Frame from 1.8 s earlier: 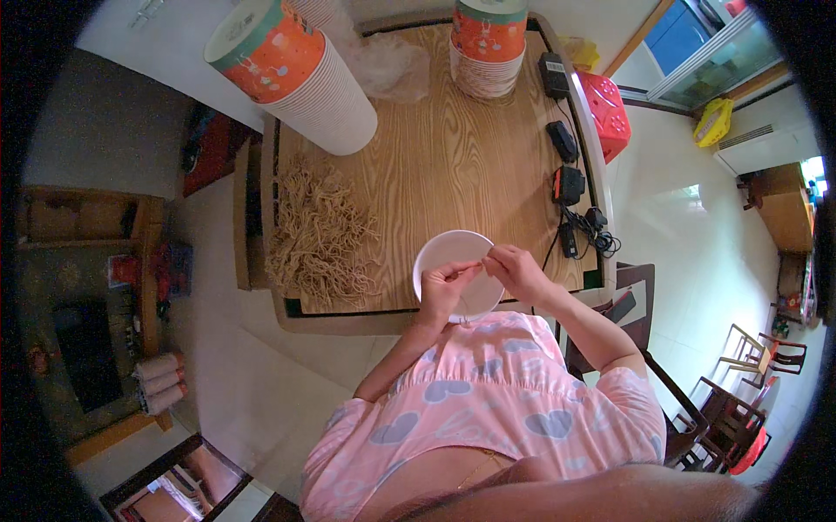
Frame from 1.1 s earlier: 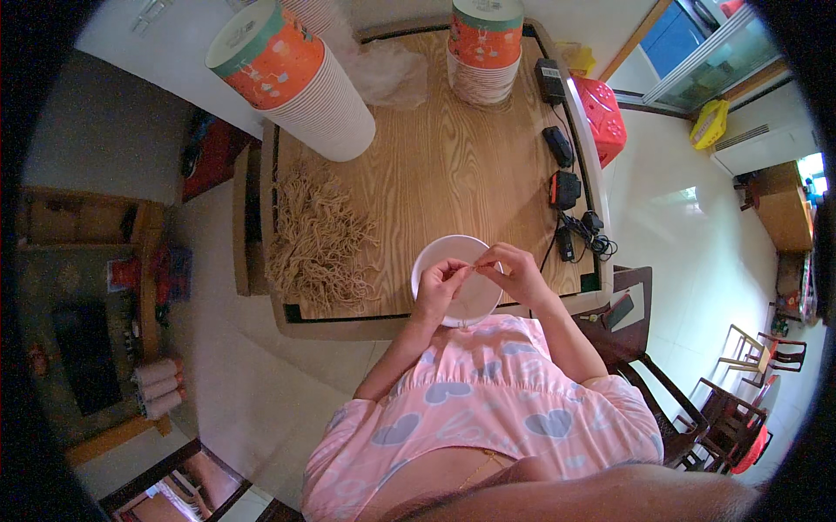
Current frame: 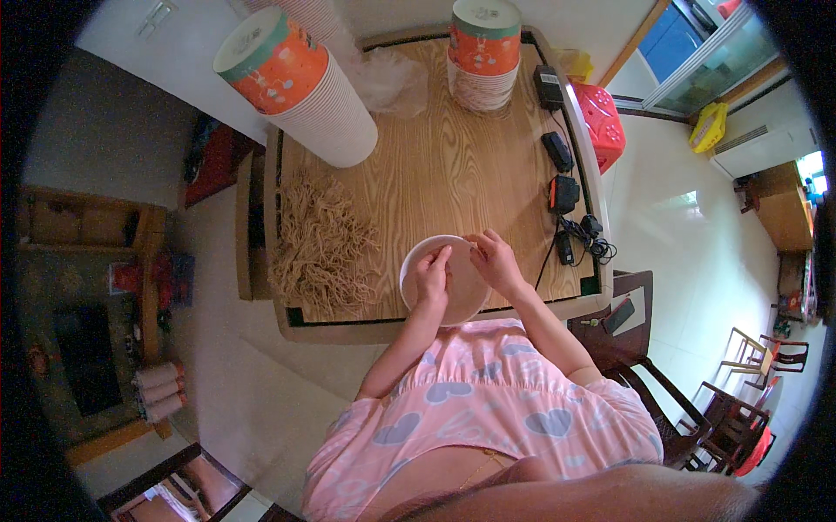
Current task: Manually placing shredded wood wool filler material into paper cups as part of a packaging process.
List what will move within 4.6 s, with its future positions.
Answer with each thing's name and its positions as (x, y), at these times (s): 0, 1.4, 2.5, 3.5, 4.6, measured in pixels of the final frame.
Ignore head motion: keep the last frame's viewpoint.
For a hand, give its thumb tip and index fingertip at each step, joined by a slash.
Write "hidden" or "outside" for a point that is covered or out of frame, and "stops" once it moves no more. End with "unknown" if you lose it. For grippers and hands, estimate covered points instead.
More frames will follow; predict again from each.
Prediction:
paper cup with white interior: (445, 281) (440, 280) (437, 280) (479, 280) (480, 287)
left hand: (446, 247)/(446, 252) (449, 246)/(450, 247) (442, 238)/(443, 232) (453, 226)/(454, 228) (455, 240)/(457, 236)
right hand: (475, 251)/(468, 239) (469, 242)/(467, 239) (461, 231)/(463, 228) (461, 245)/(461, 237) (463, 240)/(464, 237)

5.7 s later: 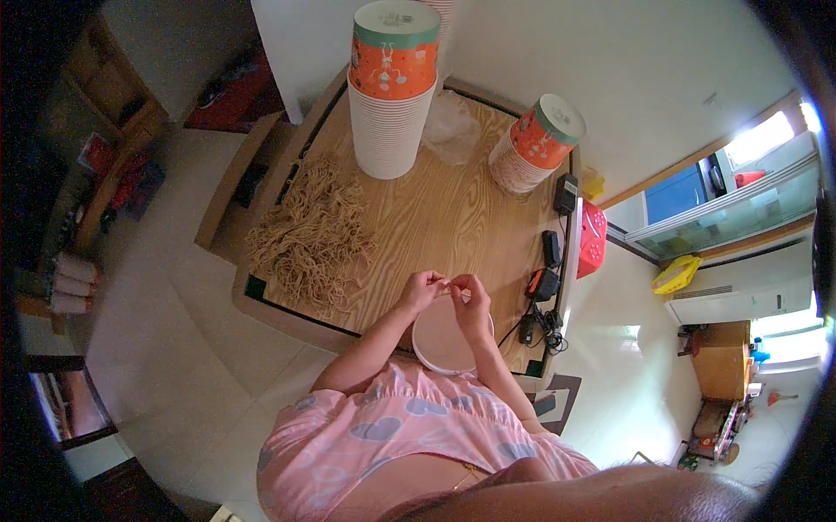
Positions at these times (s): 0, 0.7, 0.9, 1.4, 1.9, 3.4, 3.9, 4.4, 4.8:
right hand: (454, 288)/(458, 283) (444, 302)/(445, 294) (446, 300)/(447, 292) (454, 289)/(457, 285) (455, 290)/(454, 287) (457, 288)/(457, 282) (457, 290)/(456, 286) (461, 284)/(461, 282) (456, 290)/(457, 288)

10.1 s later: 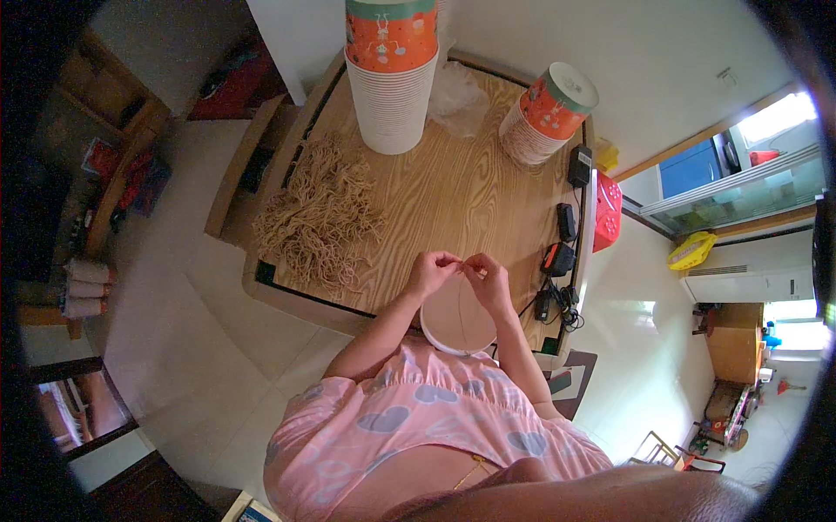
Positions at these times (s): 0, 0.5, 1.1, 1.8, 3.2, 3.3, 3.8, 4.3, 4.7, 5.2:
left hand: (457, 264)/(459, 262) (456, 264)/(460, 264) (457, 261)/(458, 265) (457, 262)/(457, 266) (456, 261)/(457, 260) (458, 262)/(460, 258) (455, 259)/(455, 259) (443, 260)/(446, 250) stops

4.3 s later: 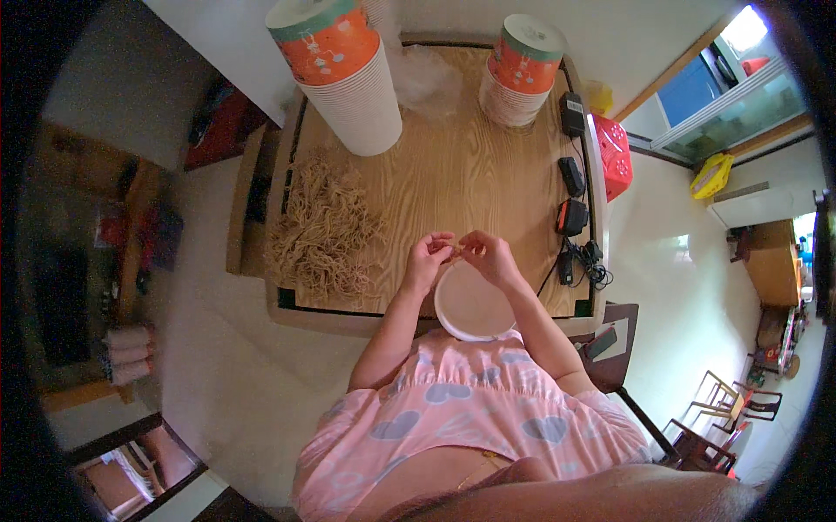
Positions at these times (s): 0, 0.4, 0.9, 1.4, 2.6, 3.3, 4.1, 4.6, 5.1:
left hand: (450, 247)/(451, 237) (451, 250)/(449, 237) (448, 250)/(448, 239) (455, 243)/(455, 245) (455, 240)/(458, 235) (461, 245)/(456, 239) (450, 237)/(450, 236) (452, 239)/(454, 239) (453, 228)/(452, 228)

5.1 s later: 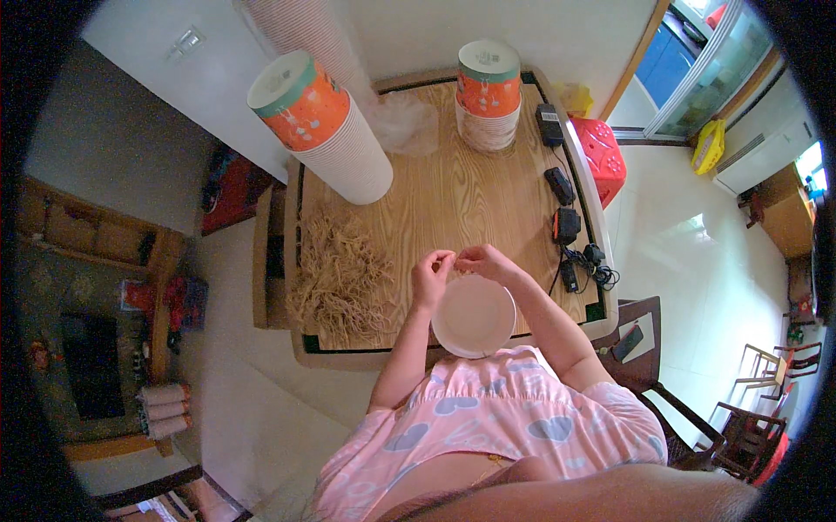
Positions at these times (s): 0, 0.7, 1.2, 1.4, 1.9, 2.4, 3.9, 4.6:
piece of brown twine: (455, 264) (450, 262) (450, 269) (451, 273) (462, 276) (466, 279) (462, 280) (466, 286)
left hand: (451, 257)/(451, 257) (446, 254)/(447, 253) (438, 266)/(437, 268) (435, 268)/(435, 270) (456, 281)/(457, 280) (458, 271)/(457, 272) stops
right hand: (457, 264)/(459, 268) (452, 265)/(454, 267) (459, 272)/(460, 275) (464, 273)/(464, 279) (466, 279)/(467, 283) (474, 281)/(474, 270) (465, 283)/(464, 277) (472, 284)/(471, 275)

